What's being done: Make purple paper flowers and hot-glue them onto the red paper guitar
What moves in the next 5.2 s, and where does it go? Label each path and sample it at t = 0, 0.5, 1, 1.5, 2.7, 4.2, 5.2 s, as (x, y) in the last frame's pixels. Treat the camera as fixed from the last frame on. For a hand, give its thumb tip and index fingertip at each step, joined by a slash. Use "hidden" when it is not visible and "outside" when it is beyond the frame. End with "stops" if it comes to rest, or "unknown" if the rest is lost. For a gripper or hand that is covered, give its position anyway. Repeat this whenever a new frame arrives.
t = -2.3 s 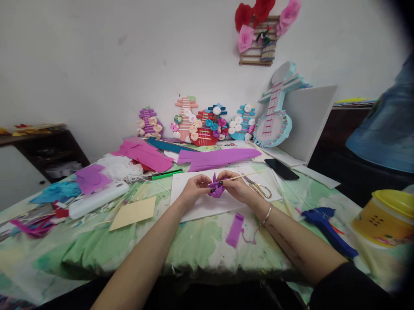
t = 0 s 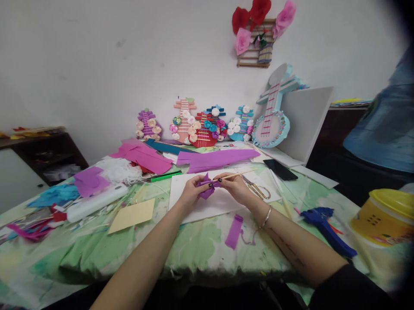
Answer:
purple crepe paper flower: (207, 188) (208, 189) (212, 193) (212, 194) (210, 196) (212, 193) (215, 195)
thin wooden stick: (232, 176) (246, 175) (234, 179) (229, 183) (225, 185) (227, 189) (228, 187)
left hand: (212, 184)/(210, 180) (214, 188)/(206, 177) (217, 195)/(212, 185) (216, 196)/(212, 185) (212, 192)/(212, 189) (210, 195)/(212, 191) (216, 192)/(214, 191)
right hand: (218, 181)/(216, 180) (237, 170)/(233, 160) (229, 177)/(224, 176) (217, 185)/(215, 184) (217, 188)/(219, 189) (217, 186)/(219, 187) (218, 188)/(217, 185)

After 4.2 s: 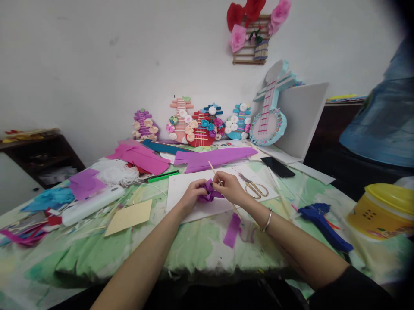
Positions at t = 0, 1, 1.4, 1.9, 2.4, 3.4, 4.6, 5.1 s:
thin wooden stick: (224, 188) (226, 185) (225, 187) (223, 183) (218, 182) (223, 182) stops
left hand: (207, 195)/(210, 190) (213, 191)/(212, 190) (214, 190)/(211, 185) (212, 186)/(209, 184) (212, 188)/(210, 181) (212, 188)/(210, 182) (213, 187)/(211, 184) (213, 188)/(212, 187)
right hand: (215, 185)/(217, 186) (215, 187)/(214, 184) (216, 187)/(214, 185) (226, 185)/(217, 182) (223, 183)/(218, 181) (218, 181)/(225, 189) stops

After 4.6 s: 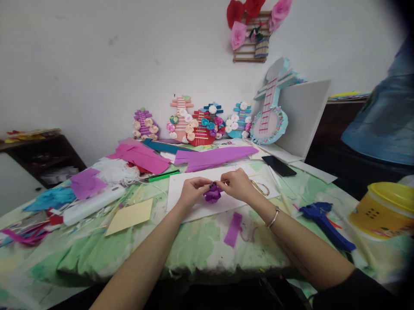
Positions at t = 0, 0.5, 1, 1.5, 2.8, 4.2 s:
left hand: (213, 186)/(212, 183) (213, 187)/(213, 186) (212, 189)/(212, 187) (212, 188)/(212, 188) (212, 188)/(215, 186) (213, 193)/(215, 193)

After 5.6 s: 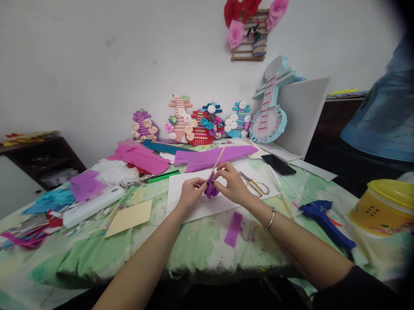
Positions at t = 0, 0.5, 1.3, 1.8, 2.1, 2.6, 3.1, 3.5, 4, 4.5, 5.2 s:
thin wooden stick: (217, 163) (218, 162) (217, 161) (216, 159) (215, 158) (220, 163) (223, 165) (224, 164) (223, 164) (224, 164) (227, 164)
left hand: (209, 183)/(210, 184) (210, 184)/(211, 184) (211, 186)/(211, 184) (212, 186)/(211, 185) (213, 187)/(211, 186) (213, 190)/(210, 188) (212, 191)/(212, 189) (211, 190)/(214, 189) (211, 192)/(213, 189) (206, 192)/(215, 188) (205, 190)/(215, 187)
right hand: (215, 181)/(213, 181) (213, 185)/(216, 188) (214, 185)/(218, 188) (214, 185)/(217, 187) (214, 185)/(216, 188) (214, 177)/(216, 172) (216, 175)/(218, 178) stops

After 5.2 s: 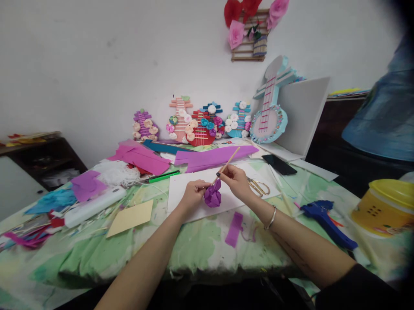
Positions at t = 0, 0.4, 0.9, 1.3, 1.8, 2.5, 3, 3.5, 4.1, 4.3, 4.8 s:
thin wooden stick: (228, 164) (228, 164) (227, 166) (226, 166) (224, 167) (223, 165) (223, 164) (226, 162) (239, 168) (230, 175) (219, 179)
left hand: (206, 190)/(215, 188) (210, 189)/(217, 189) (208, 190)/(213, 188) (208, 191)/(211, 189) (213, 193)/(210, 192) (211, 197)/(209, 193) (211, 196)/(209, 192) (214, 193)/(209, 190) (213, 191)/(208, 189) (213, 190)/(209, 188) (217, 194)/(213, 184)
right hand: (218, 174)/(219, 175) (219, 173)/(219, 175) (218, 176)/(218, 176) (218, 176)/(217, 176) (219, 177)/(218, 175) (218, 174)/(218, 177) (218, 173)/(219, 176) (220, 170)/(221, 172) (235, 160)/(235, 161) (222, 175)/(219, 172) (215, 186)/(212, 184)

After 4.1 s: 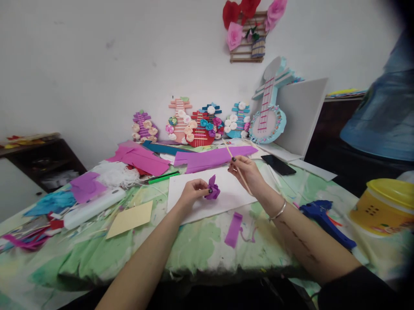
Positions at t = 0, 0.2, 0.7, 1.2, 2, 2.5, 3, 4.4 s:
purple crepe paper flower: (212, 189) (214, 190) (213, 195) (209, 195) (206, 186) (203, 186) (209, 193) (215, 193)
thin wooden stick: (238, 169) (229, 175) (219, 180) (219, 179) (225, 187) (223, 192) stops
left hand: (213, 192)/(208, 189) (212, 191)/(208, 188) (216, 194)/(212, 185) (213, 188)/(208, 186) (202, 181)/(198, 179) (198, 180)/(192, 180) (210, 186)/(206, 182) (213, 188)/(209, 186)
right hand: (234, 161)/(234, 162) (222, 176)/(218, 173) (214, 186)/(211, 185) (214, 184)/(211, 184) (217, 182)/(214, 179) (215, 186)/(213, 184) (215, 188)/(212, 185) (212, 183)/(216, 184)

